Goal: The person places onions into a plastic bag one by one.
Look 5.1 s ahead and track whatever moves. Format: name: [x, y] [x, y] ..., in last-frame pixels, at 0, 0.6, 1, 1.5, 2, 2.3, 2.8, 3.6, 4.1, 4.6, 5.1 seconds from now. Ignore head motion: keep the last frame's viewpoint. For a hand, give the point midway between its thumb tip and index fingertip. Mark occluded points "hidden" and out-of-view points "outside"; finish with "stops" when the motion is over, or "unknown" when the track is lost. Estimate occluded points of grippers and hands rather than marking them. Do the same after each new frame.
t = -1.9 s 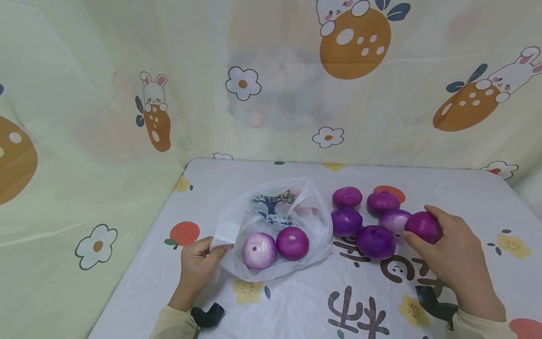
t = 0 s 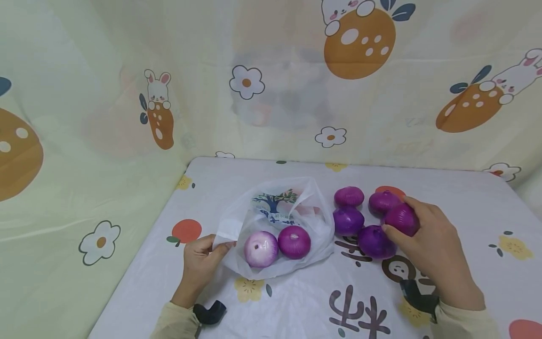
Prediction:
magenta onion: [401, 220] [395, 216] [389, 213] [380, 211] [370, 212] [363, 213] [354, 212] [336, 213] [325, 215] [312, 218] [303, 220]
right hand: [398, 211] [390, 206] [385, 205] [377, 205] [369, 207] [362, 207] [351, 206] [334, 208] [324, 210] [311, 213] [302, 214]

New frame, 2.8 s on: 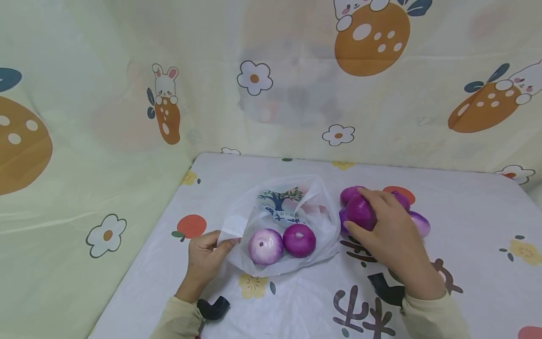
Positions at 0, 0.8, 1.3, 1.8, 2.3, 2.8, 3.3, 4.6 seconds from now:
magenta onion: [361, 213] [342, 213] [331, 215] [318, 218] [309, 219] [302, 219] [295, 218] [284, 213]
right hand: [359, 207] [340, 207] [330, 209] [317, 212] [308, 213] [303, 213] [296, 212] [286, 209]

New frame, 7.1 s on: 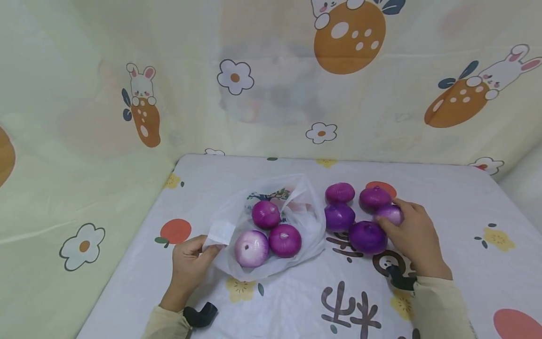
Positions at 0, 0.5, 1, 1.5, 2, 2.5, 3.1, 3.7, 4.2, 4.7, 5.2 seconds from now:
oval purple and white onion: [389, 216] [390, 216] [392, 212] [391, 210] [389, 207] [383, 204] [374, 200] [363, 199] [352, 198] [342, 197] [329, 198]
right hand: [390, 207] [392, 209] [394, 205] [394, 201] [391, 199] [386, 197] [375, 193] [365, 191] [354, 190] [344, 190] [332, 191]

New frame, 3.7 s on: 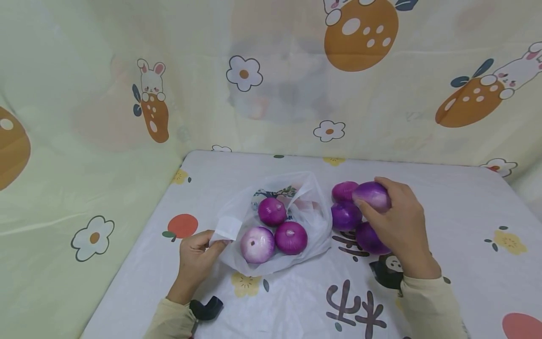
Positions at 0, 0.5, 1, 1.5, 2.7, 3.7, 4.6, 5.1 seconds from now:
oval purple and white onion: [372, 198] [361, 197] [351, 196] [338, 196] [315, 197] [289, 204] [268, 212] [259, 215]
right hand: [373, 190] [362, 189] [352, 188] [340, 189] [316, 192] [290, 201] [270, 210] [261, 212]

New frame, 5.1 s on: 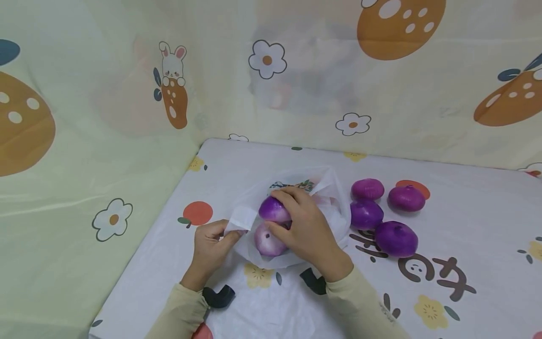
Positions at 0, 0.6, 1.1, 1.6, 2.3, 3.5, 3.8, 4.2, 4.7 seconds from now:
oval purple and white onion: [276, 210] [270, 212] [264, 211] [259, 212] [258, 215] [265, 219] stops
right hand: [279, 207] [271, 209] [266, 209] [263, 210] [262, 216] [387, 223] [393, 231] [393, 233] [396, 233]

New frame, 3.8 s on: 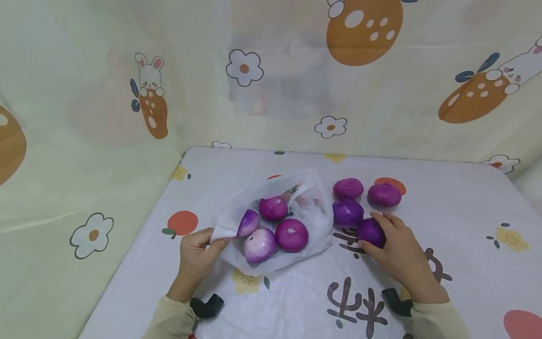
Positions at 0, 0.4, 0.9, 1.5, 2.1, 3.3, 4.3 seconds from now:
large dark purple onion: [372, 233] [373, 233] [376, 233] [374, 231] [373, 228] [362, 217] [348, 211]
right hand: [372, 226] [373, 228] [375, 228] [373, 226] [370, 222] [359, 213] [345, 207]

